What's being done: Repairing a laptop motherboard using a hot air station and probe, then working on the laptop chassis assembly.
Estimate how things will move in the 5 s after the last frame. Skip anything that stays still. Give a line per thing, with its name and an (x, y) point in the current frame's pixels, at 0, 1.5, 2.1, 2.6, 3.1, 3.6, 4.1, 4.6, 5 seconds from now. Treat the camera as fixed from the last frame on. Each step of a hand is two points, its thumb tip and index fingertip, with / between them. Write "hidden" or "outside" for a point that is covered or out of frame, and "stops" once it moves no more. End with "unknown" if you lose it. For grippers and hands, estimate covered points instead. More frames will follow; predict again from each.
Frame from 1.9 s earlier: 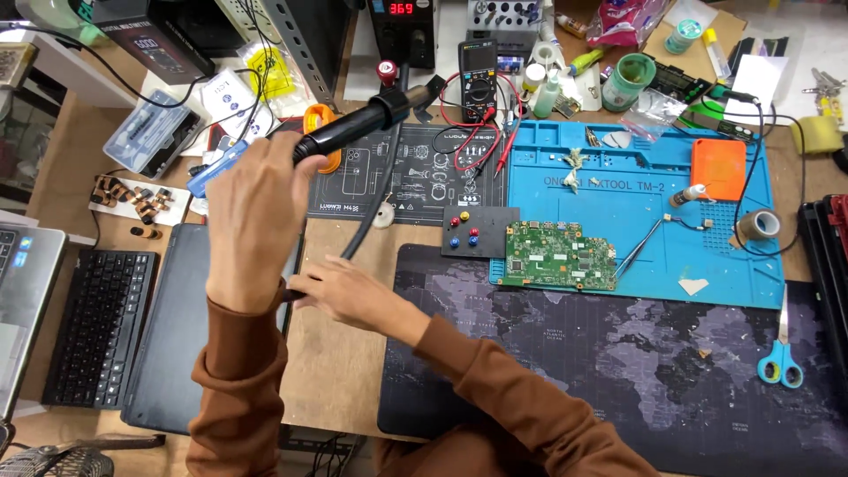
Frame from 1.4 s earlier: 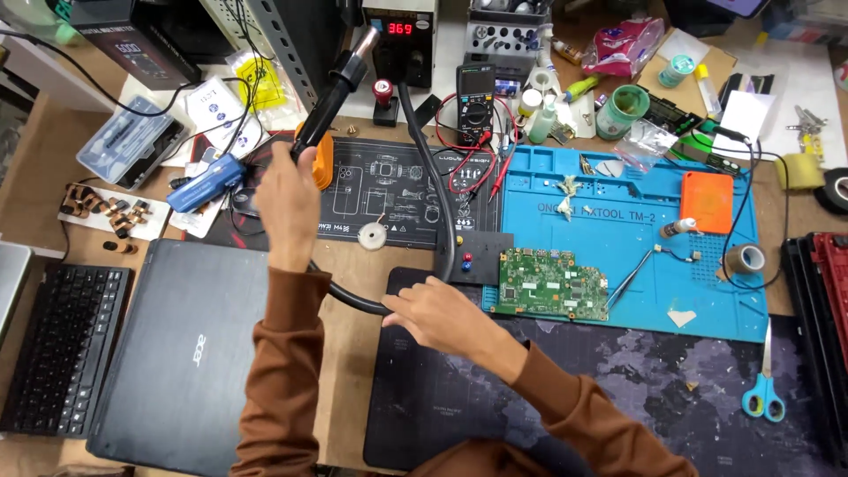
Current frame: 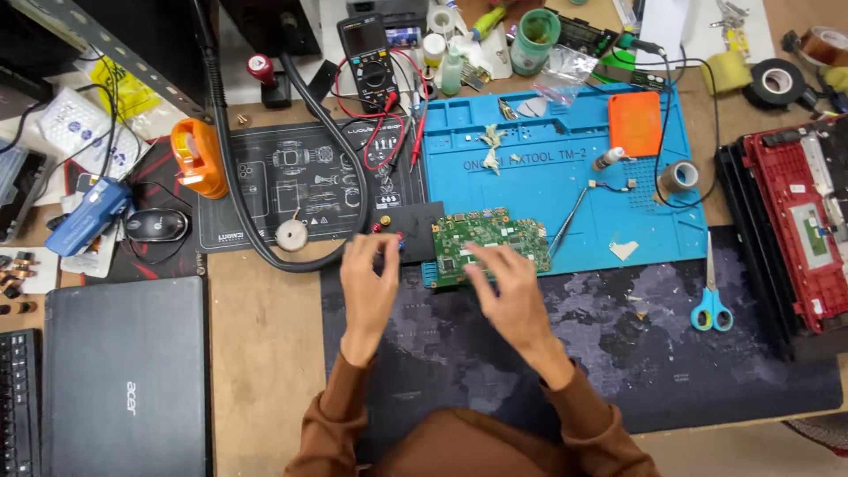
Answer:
green laptop motherboard: (488, 244) (490, 243) (504, 253) (507, 257) (507, 260) (507, 261) (493, 248) stops
left hand: (396, 242)/(402, 244) (438, 282)/(435, 274) (431, 298)/(428, 292) (431, 307)/(427, 302) (431, 312)/(428, 307) (431, 314)/(428, 308) (429, 293)/(426, 284) (440, 277)/(438, 269) (441, 279)/(439, 269)
right hand: (467, 271)/(465, 249) (551, 243)/(552, 227) (589, 256)/(594, 240) (595, 259)/(601, 242) (597, 261)/(602, 244) (596, 262)/(601, 245) (567, 247)/(569, 232) (548, 235)/(550, 235) (491, 173)/(498, 159)

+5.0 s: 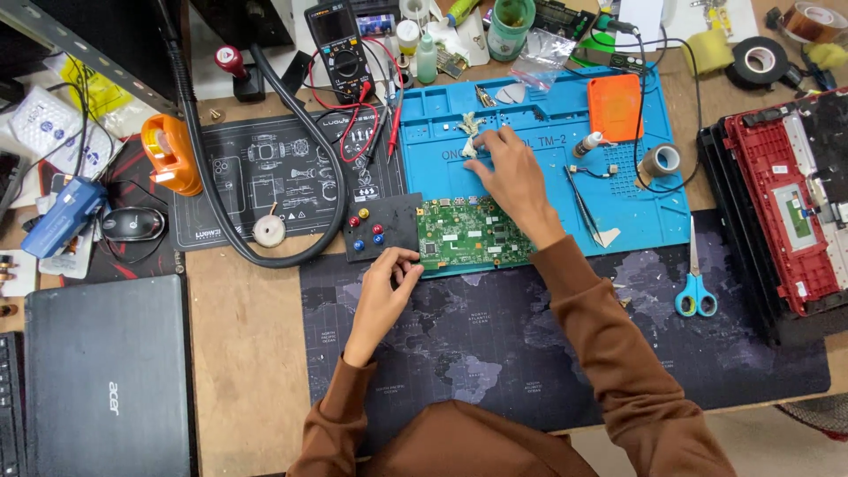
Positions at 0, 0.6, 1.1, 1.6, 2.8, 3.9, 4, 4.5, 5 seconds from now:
green laptop motherboard: (474, 235) (474, 234) (473, 234) (457, 238) (464, 234) (469, 233) stops
crumpled white tissue: (469, 135) (484, 116) (485, 159) (439, 211) (431, 209) (427, 205) (423, 206) (424, 208) (430, 207)
right hand: (469, 161)/(477, 147) (486, 126)/(496, 123) (492, 162)/(486, 149) (440, 212)/(436, 208) (436, 211)/(435, 214) (434, 199)/(431, 202) (431, 204)/(429, 206) (432, 212)/(433, 216) (436, 210)/(435, 215)

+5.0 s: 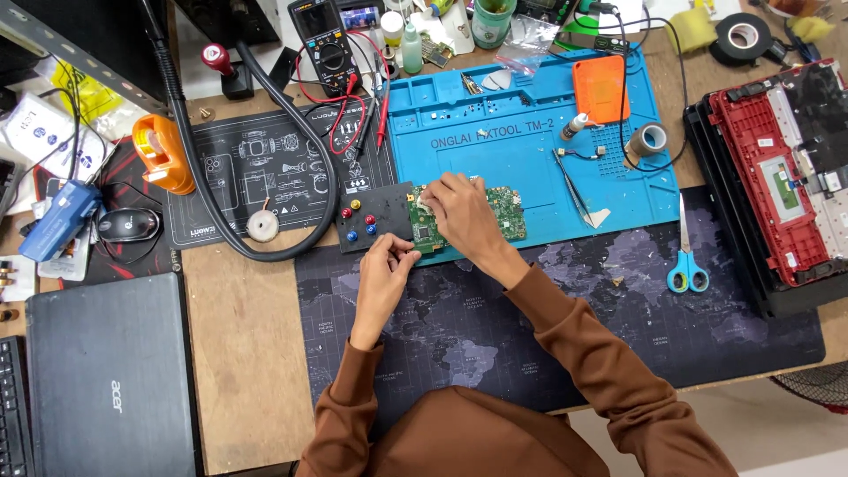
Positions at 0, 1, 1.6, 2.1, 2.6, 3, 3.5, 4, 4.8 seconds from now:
green laptop motherboard: (464, 219) (464, 214) (460, 220) (356, 226) (174, 319) (121, 428) outside outside outside
crumpled white tissue: (421, 196) (491, 157) stops
left hand: (418, 252)/(413, 250) (418, 255)/(413, 251) (415, 260)/(412, 253) (332, 277)/(324, 265) (196, 374)/(169, 356) (144, 464)/(141, 468) outside outside outside
right hand: (427, 198)/(426, 203) (512, 170)/(511, 148) (513, 206)/(519, 200) (426, 202)/(429, 184) (238, 258)/(235, 241) (154, 346)/(149, 340) (108, 476)/(105, 471) outside outside

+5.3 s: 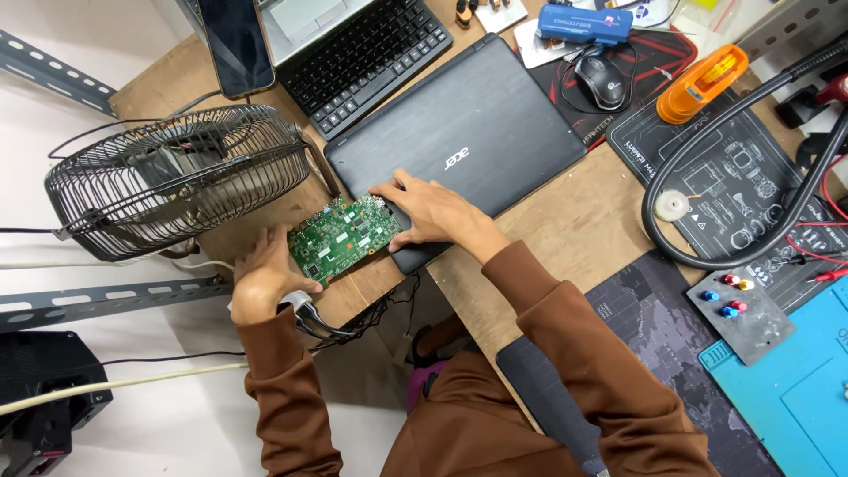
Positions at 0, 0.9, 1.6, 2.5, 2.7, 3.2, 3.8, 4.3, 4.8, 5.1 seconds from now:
green laptop motherboard: (343, 237) (341, 241) (414, 239) (414, 239) (414, 239) hidden hidden hidden hidden hidden
dark PCB holder plate with colored knobs: (739, 313) (739, 313) (747, 316) (768, 319) (775, 319) (787, 330) stops
left hand: (323, 292)/(288, 228) (419, 222)/(403, 228) (729, 318)/(737, 296) (784, 351)/(790, 323) (790, 357)/(797, 322) (782, 348)/(797, 313) outside outside outside outside
right hand: (392, 254)/(373, 192) (550, 215)/(552, 183) (771, 358)/(828, 341) (770, 364)/(835, 350) (775, 366)/(841, 352) (837, 398)/outside outside outside outside outside

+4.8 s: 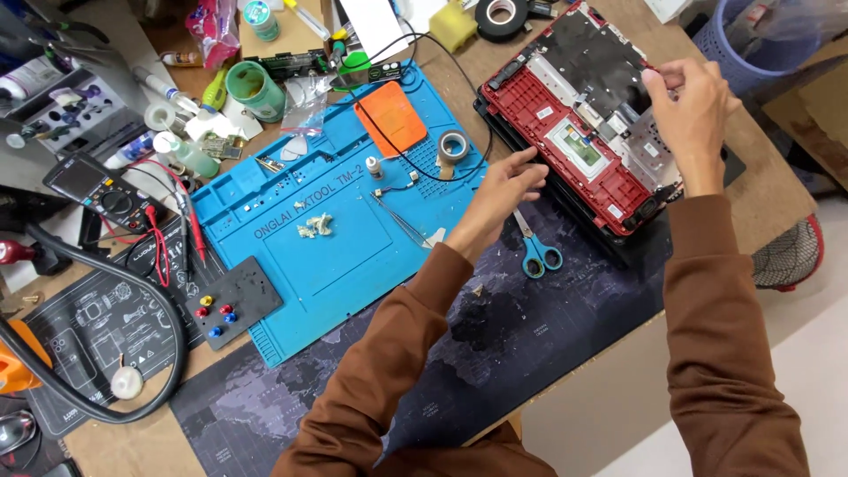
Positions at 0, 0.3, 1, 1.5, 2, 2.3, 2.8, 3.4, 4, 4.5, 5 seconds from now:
red laptop palmrest with touchpad: (590, 117) (590, 116) (576, 128) (489, 197) (472, 226) (471, 228) (458, 234) (452, 234) (545, 194) (546, 165) (523, 219)
red laptop lid with hinges and cables: hidden hidden (571, 130) (571, 130) (574, 150) (573, 154) (578, 142) (649, 109) (690, 100) (671, 101) (598, 136)
left hand: (546, 166)/(535, 147) (545, 152)/(543, 144) (502, 152)/(499, 144) (417, 204)/(423, 196) (399, 229)/(402, 216) (395, 229)/(398, 216) (382, 233)/(384, 216) (378, 238)/(379, 221) (474, 187)/(476, 180) (518, 165)/(510, 161) (507, 174)/(519, 159)
right hand: (647, 73)/(656, 80) (634, 77)/(654, 70) (663, 59)/(654, 73) (621, 109)/(669, 78) (607, 121)/(657, 94) (608, 116)/(650, 94) (624, 112)/(636, 88) (701, 82)/(692, 70) (728, 61)/(734, 65) (716, 65)/(718, 63) (651, 100)/(641, 81)

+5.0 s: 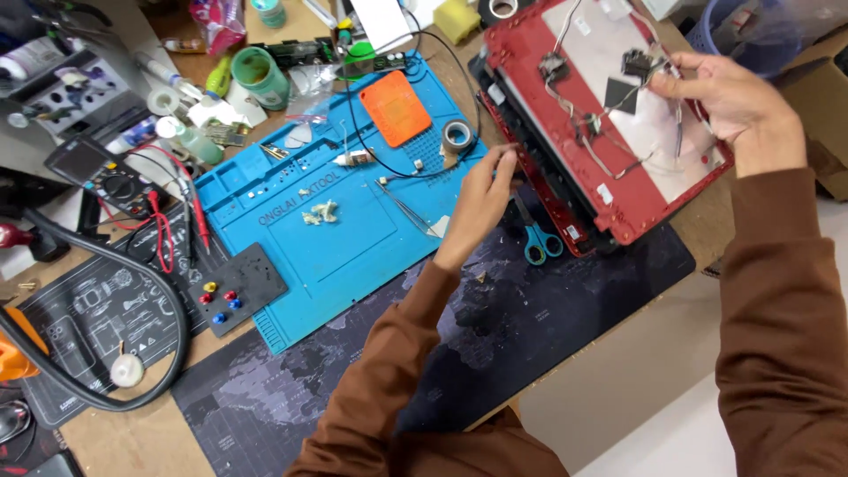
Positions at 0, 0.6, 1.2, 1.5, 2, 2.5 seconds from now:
red laptop lid with hinges and cables: (607, 113) (379, 299) (326, 337) (330, 328) (348, 317) (359, 320)
left hand: (515, 155)/(524, 143) (351, 314)/(346, 337) (324, 397)/(340, 393) (326, 392)/(344, 388) (319, 379)/(337, 369) (203, 336)/(198, 327)
right hand: (650, 87)/(640, 70) (463, 201)/(454, 182) (348, 267)/(345, 250) (349, 273)/(351, 248) (362, 269)/(355, 237) (245, 306)/(227, 258)

